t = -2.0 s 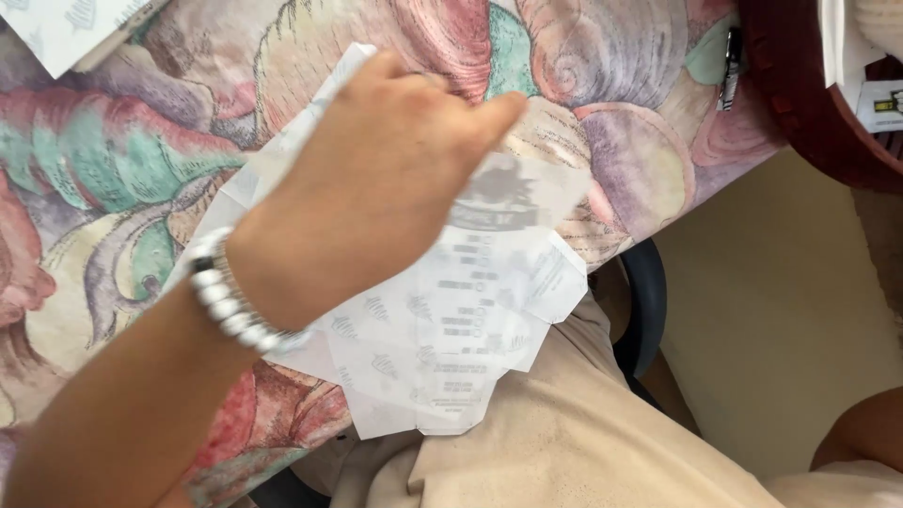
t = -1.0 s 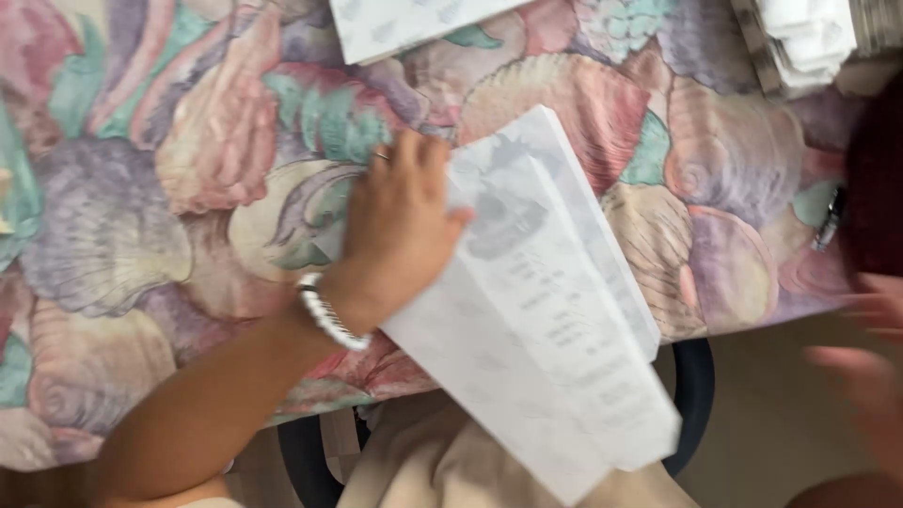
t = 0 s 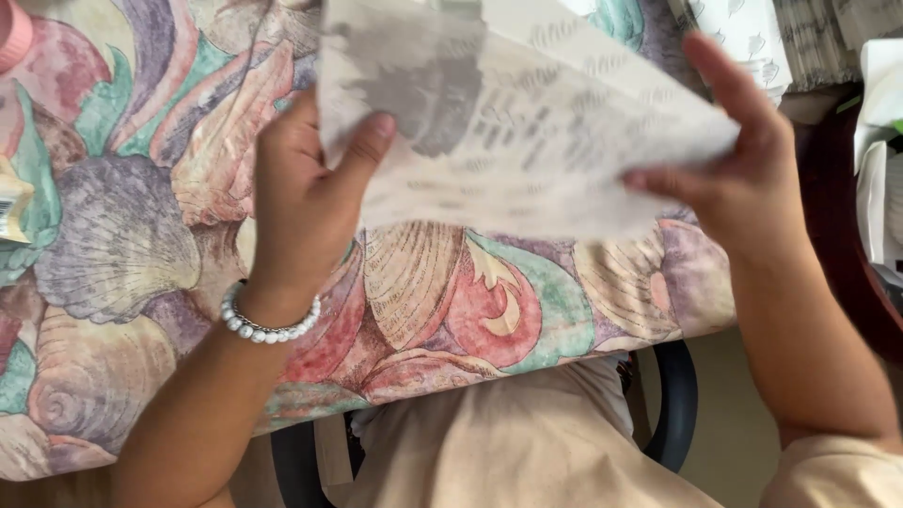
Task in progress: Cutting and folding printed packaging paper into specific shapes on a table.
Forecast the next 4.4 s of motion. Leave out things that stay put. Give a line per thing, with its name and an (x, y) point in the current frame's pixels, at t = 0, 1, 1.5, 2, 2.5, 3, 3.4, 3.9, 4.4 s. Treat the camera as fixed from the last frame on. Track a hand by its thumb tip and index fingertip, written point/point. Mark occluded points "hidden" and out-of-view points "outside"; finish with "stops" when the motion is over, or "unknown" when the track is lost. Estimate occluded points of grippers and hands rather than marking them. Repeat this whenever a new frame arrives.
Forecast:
stack of white leaf-printed paper sheets: (494, 127) (415, 69) (420, 78) (421, 67) (416, 67) (405, 81) (391, 93) (382, 254) (479, 261)
left hand: (396, 117)/(391, 83) (279, 100)/(301, 103) (311, 107)/(315, 107) (301, 106)/(310, 113) (304, 106)/(291, 75) (302, 110)/(313, 104) (302, 115)/(309, 109) (335, 260)/(322, 199) (387, 170)/(397, 169)
right hand: (639, 184)/(694, 48) (581, 96)/outside (570, 100)/outside (558, 91)/outside (549, 96)/(589, 9) (590, 46)/outside (502, 40)/(506, 32) (528, 97)/(534, 103) (490, 138)/(484, 153)

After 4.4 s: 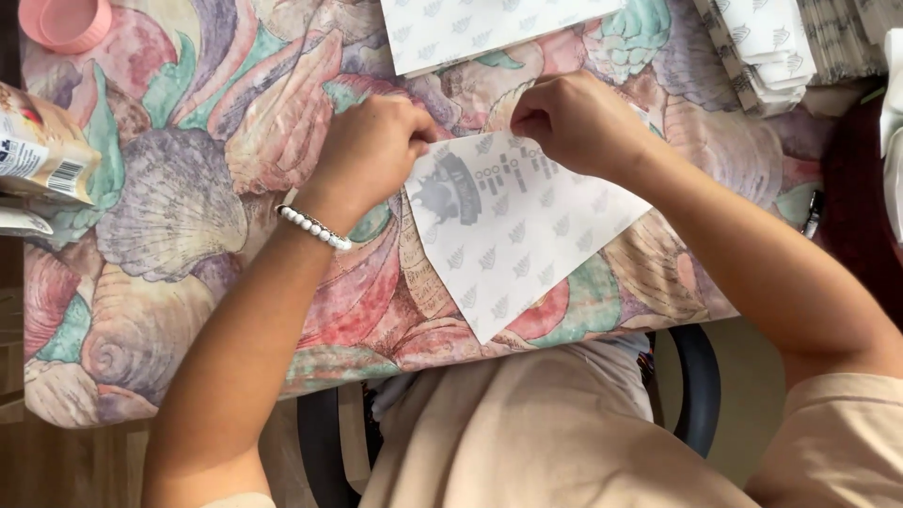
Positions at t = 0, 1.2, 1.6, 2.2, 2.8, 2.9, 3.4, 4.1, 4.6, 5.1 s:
stack of white leaf-printed paper sheets: (519, 219) (502, 115) (498, 103) (463, 112) (444, 101) (443, 102) (446, 108) (508, 220) stops
left hand: (427, 145)/(436, 145) (436, 80)/(428, 58) (439, 83)/(434, 77) (388, 84)/(378, 90) (367, 89)/(356, 88) (358, 90)/(349, 94) (368, 93)/(361, 97) (408, 156)/(419, 143) (408, 152)/(418, 148) (397, 146)/(412, 153)
right hand: (525, 116)/(518, 132) (570, 28)/(571, 40) (581, 35)/(581, 50) (552, 130)/outside (535, 56)/(532, 56) (539, 57)/(533, 57) (530, 62)/(532, 64) (526, 133)/(523, 134) (512, 131)/(511, 141) (522, 148)/(525, 146)

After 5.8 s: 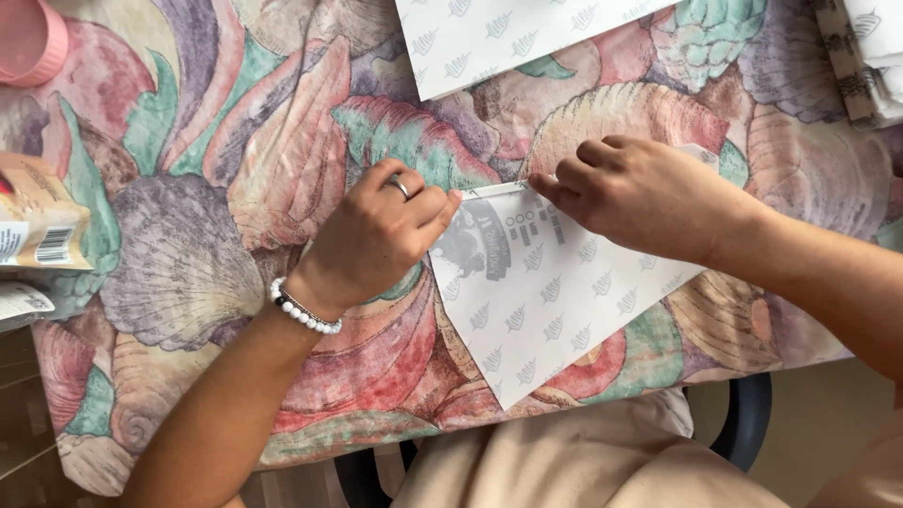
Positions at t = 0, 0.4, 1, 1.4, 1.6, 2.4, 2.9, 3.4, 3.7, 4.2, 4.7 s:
stack of white leaf-printed paper sheets: (557, 275) (556, 275) (568, 276) (581, 264) (579, 266) (575, 271) (571, 264) (578, 268) (577, 263) (570, 269) (567, 271)
left hand: (448, 198)/(451, 201) (438, 203)/(453, 192) (464, 223)/(510, 169) (477, 232)/(510, 183) (478, 232)/(507, 183) (486, 229)/(521, 185) (490, 229)/(545, 177) (500, 228)/(541, 175) (511, 222)/(544, 180) (456, 232)/(498, 179) (466, 238)/(519, 186)
right hand: (568, 193)/(562, 189) (587, 186)/(518, 175) (573, 193)/(522, 170) (662, 140)/(602, 151) (658, 151)/(601, 162) (650, 167)/(578, 170) (670, 171)/(643, 164) (686, 163)/(614, 160) (740, 156)/(716, 164) (591, 204)/(571, 164) (651, 197)/(629, 155)

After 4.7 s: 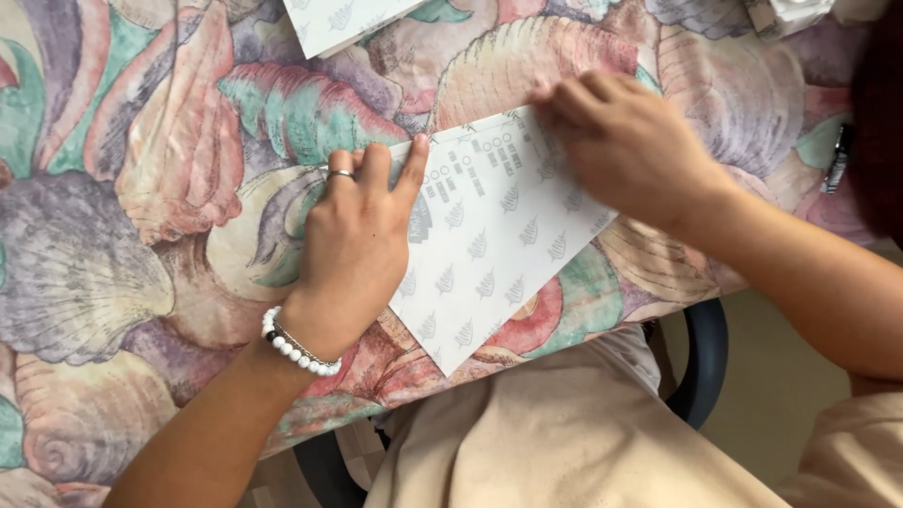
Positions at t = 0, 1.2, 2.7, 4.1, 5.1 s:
stack of white leaf-printed paper sheets: (487, 226) (506, 215) (491, 130) (579, 217) (547, 207)
left hand: (376, 204)/(422, 142) (514, 148)/(464, 93) (13, 433)/(81, 82) (411, 282)/(421, 267) (416, 274)/(420, 266)
right hand: (560, 138)/(533, 98) (744, 135)/(723, 99) (673, 95)/outside (503, 309)/(485, 292) (490, 265)/(486, 266)

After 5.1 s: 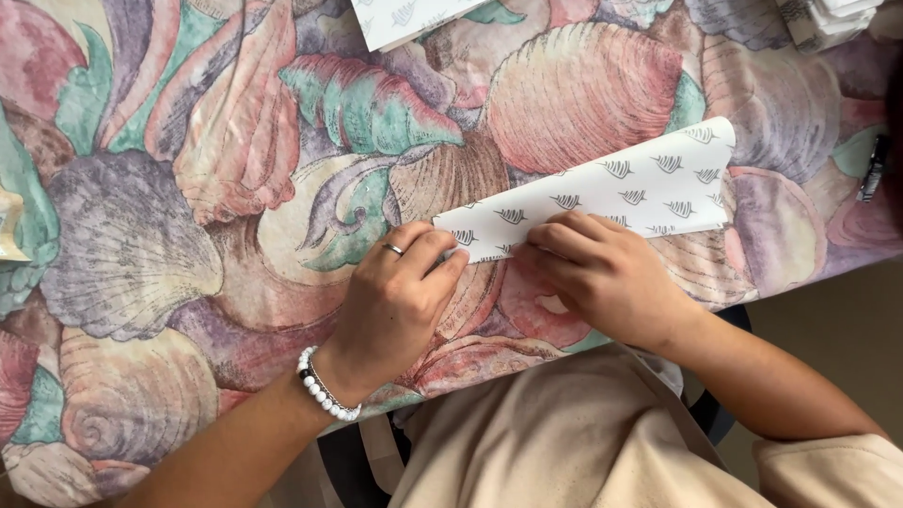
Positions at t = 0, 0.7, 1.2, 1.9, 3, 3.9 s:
left hand: (457, 264)/(461, 257) (469, 270)/(481, 257) (475, 265)/(487, 259) (484, 258)/(491, 258) (473, 261)/(481, 256) (475, 261)/(486, 251)
right hand: (536, 255)/(529, 257) (556, 249)/(559, 251) (545, 254)/(548, 261) (629, 245)/(617, 246) (639, 246)/(632, 235) (592, 251)/(582, 238)

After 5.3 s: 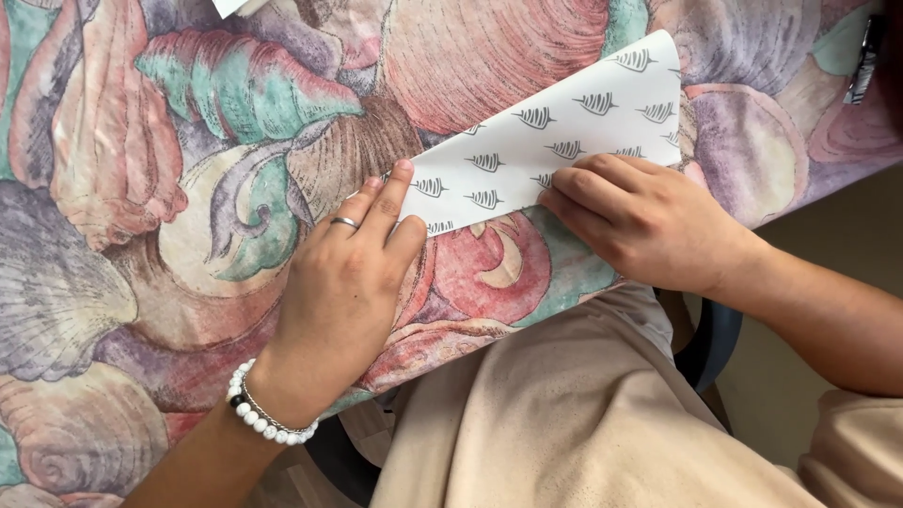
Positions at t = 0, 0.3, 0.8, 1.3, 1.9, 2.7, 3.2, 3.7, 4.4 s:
stack of white leaf-printed paper sheets: (547, 148) (546, 138) (514, 151) (509, 147) (520, 137) (520, 140) (516, 137) stops
left hand: (397, 243)/(408, 238) (411, 244)/(412, 231) (400, 249)/(411, 221) (401, 254)/(453, 221) (408, 238)/(454, 213) (431, 219)/(465, 199) (407, 243)/(460, 201) (404, 245)/(462, 202) (414, 235)/(496, 193)
right hand: (569, 202)/(550, 193) (496, 201)/(427, 160) (522, 120)/(518, 110) (556, 184)/(562, 178) (596, 188)/(596, 179) (599, 189)/(593, 183) (485, 186)/(454, 139) (524, 154)/(485, 118) (581, 202)/(561, 191)

